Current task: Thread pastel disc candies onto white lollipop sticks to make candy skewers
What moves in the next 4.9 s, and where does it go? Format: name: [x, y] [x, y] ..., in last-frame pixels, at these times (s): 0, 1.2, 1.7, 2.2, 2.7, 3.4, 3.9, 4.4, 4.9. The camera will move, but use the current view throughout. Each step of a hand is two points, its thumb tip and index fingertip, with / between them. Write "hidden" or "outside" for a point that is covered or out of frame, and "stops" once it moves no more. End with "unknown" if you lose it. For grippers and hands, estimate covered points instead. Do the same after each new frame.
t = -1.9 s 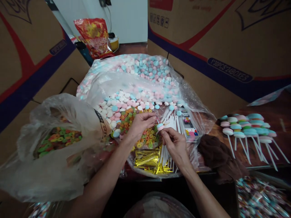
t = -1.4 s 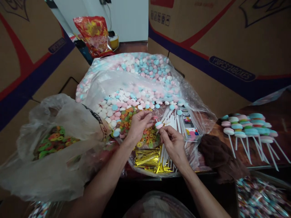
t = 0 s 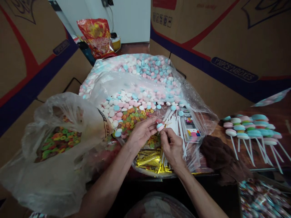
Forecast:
pink disc candy: hidden hidden hidden [153, 107] [157, 112] [155, 114] [156, 117] [161, 120] [165, 122]
left hand: [156, 118]/[157, 118] [145, 106]/[146, 105] [150, 114]/[155, 116] [152, 112]/[155, 115] [155, 117]/[158, 118] [156, 114]/[157, 111] [156, 116]/[157, 113] [158, 120]/[162, 117] [162, 121]/[165, 118]
right hand: [162, 132]/[160, 135] [167, 130]/[163, 128] [166, 131]/[162, 128] [166, 130]/[163, 128] [166, 130]/[163, 128] [162, 133]/[158, 130] [163, 132]/[160, 136] [164, 131]/[162, 136] [166, 130]/[164, 134]

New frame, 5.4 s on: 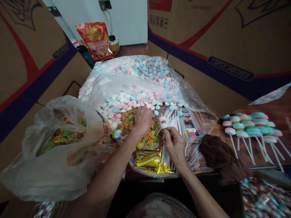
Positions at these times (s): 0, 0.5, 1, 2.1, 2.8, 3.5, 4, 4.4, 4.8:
white stick with stacked pastel candies: [164, 125] [163, 126] [163, 126] [160, 126] stops
pink disc candy: [163, 119] [162, 119] [162, 120] [157, 120] stops
left hand: [149, 114]/[152, 117] [153, 114]/[155, 117] [154, 113]/[156, 114] [157, 115]/[156, 114] [155, 114]/[151, 114] [147, 116]/[150, 116] [146, 123]/[151, 125] [145, 116]/[150, 117] [146, 117]/[149, 117]

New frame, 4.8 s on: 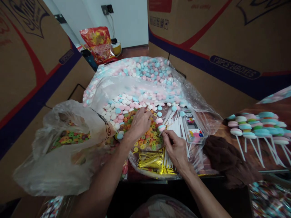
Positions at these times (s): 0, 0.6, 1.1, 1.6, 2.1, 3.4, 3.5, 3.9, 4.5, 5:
white stick with stacked pastel candies: [161, 128] [159, 129] [160, 130] [161, 130] [170, 126] [171, 125] [170, 125] [170, 125] [168, 125] [161, 129]
pink disc candy: [159, 121] [156, 122] [158, 125] [160, 125] [169, 120] [169, 119] [169, 119] [169, 119] [167, 120] [159, 123]
yellow ring candy: hidden [152, 118] [156, 122] [158, 122] [169, 117] [169, 115] [168, 116] [167, 116] [166, 116] [157, 119]
blue disc candy: [160, 114] [160, 114] [160, 114] [160, 114] [160, 114] [156, 113] [154, 112] [159, 113] [159, 115] [155, 114]
left hand: [148, 118]/[151, 118] [153, 118]/[152, 115] [153, 124]/[159, 121] [149, 122]/[154, 116] [158, 114]/[160, 114] [158, 114]/[159, 115] [157, 112]/[158, 115] [158, 114]/[162, 116] [157, 118]/[162, 115] [156, 116]/[157, 111]
right hand: [164, 134]/[161, 134] [162, 136]/[158, 134] [163, 137]/[161, 139] [165, 136]/[162, 138] [171, 132]/[168, 133] [171, 131]/[169, 131] [171, 131]/[169, 131] [171, 132]/[169, 132] [170, 132]/[167, 132] [164, 135]/[161, 134]

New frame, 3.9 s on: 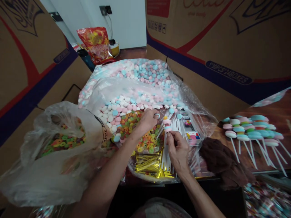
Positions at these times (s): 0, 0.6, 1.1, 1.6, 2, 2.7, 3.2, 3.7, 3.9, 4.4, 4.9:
white stick with stacked pastel candies: [168, 128] [166, 128] [159, 132] [161, 131] [160, 131] [159, 132] [161, 132] [171, 130] [219, 133] [273, 132] [267, 133]
pink disc candy: [167, 122] [165, 122] [157, 126] [159, 126] [159, 126] [159, 127] [161, 128] [167, 128] [214, 129] [267, 130] hidden
yellow ring candy: [165, 118] [164, 118] [155, 121] [157, 122] [158, 122] [158, 124] [161, 124] [165, 125] [213, 126] hidden hidden
blue disc candy: [157, 116] [157, 118] [152, 116] [155, 118] [156, 118] [157, 121] [161, 125] [164, 122] [212, 122] [263, 124] hidden
left hand: [156, 116]/[160, 119] [155, 120]/[160, 117] [154, 118]/[155, 114] [155, 121]/[157, 116] [155, 119]/[155, 117] [156, 120]/[160, 118] [160, 124]/[164, 122] [155, 114]/[154, 109] [147, 109]/[148, 107] [148, 111]/[148, 109] [150, 114]/[150, 111]
right hand: [169, 134]/[167, 135] [168, 135]/[165, 134] [162, 138]/[158, 137] [163, 137]/[161, 140] [162, 137]/[161, 142] [162, 138]/[160, 141] [164, 135]/[162, 139] [176, 139]/[170, 137] [220, 145]/[214, 141] [274, 137]/[276, 134] [181, 126]/[180, 125]

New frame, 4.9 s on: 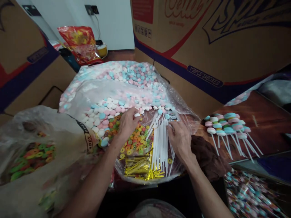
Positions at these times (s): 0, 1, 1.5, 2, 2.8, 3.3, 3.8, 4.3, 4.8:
white lollipop stick: hidden [164, 125] [162, 126] [157, 129] [155, 128] [147, 128] [148, 131] [152, 133] [152, 133]
white disc candy: hidden hidden [139, 112] [145, 113] [145, 118] [142, 119] [145, 122] [152, 130] [151, 130]
left hand: [139, 116]/[139, 113] [142, 115]/[146, 113] [140, 113]/[141, 113] [145, 114]/[145, 120] [148, 119]/[147, 116] [144, 120]/[145, 116] [142, 124]/[145, 118] [149, 130]/[153, 125] [139, 120]/[142, 121]
right hand: [168, 126]/[168, 125] [164, 129]/[162, 128] [162, 130]/[161, 130] [159, 132]/[157, 132] [157, 132]/[154, 132] [150, 135]/[148, 136] [149, 134]/[148, 139] [153, 133]/[153, 138] [152, 134]/[153, 140]

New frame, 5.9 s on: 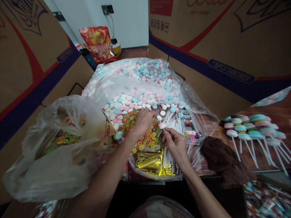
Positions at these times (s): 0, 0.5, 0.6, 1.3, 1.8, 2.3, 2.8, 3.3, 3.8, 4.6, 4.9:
white lollipop stick: [163, 129] [164, 128] [164, 128] [164, 128] [163, 128] [167, 129] [170, 128] [171, 129] [167, 130] stops
white disc candy: [162, 125] [162, 124] [162, 124] [162, 123] [161, 125] [167, 126] [170, 125] [171, 125] [165, 127] [165, 128] [167, 129]
orange ring candy: hidden [156, 113] [157, 114] [159, 116] [158, 120] [166, 123] [169, 121] [169, 121] [163, 123] stops
white disc candy: [163, 113] [163, 113] [163, 113] [163, 113] [163, 113] [163, 113] [163, 113] [163, 113] [159, 113] [161, 120] [165, 124]
left hand: [153, 117]/[156, 118] [157, 114]/[159, 114] [158, 115]/[159, 115] [161, 118]/[159, 116] [160, 116]/[156, 115] [162, 119]/[161, 117] [159, 113]/[160, 113] [161, 116]/[165, 111] [161, 115]/[161, 112] [159, 121]/[165, 119] [163, 126]/[170, 123]
right hand: [164, 131]/[161, 132] [165, 131]/[162, 129] [165, 131]/[161, 129] [165, 130]/[162, 129] [164, 131]/[162, 133] [168, 129]/[168, 137] [170, 129]/[171, 136] [171, 129]/[171, 135] [167, 131]/[165, 136] [165, 131]/[166, 139] [167, 130]/[167, 138]

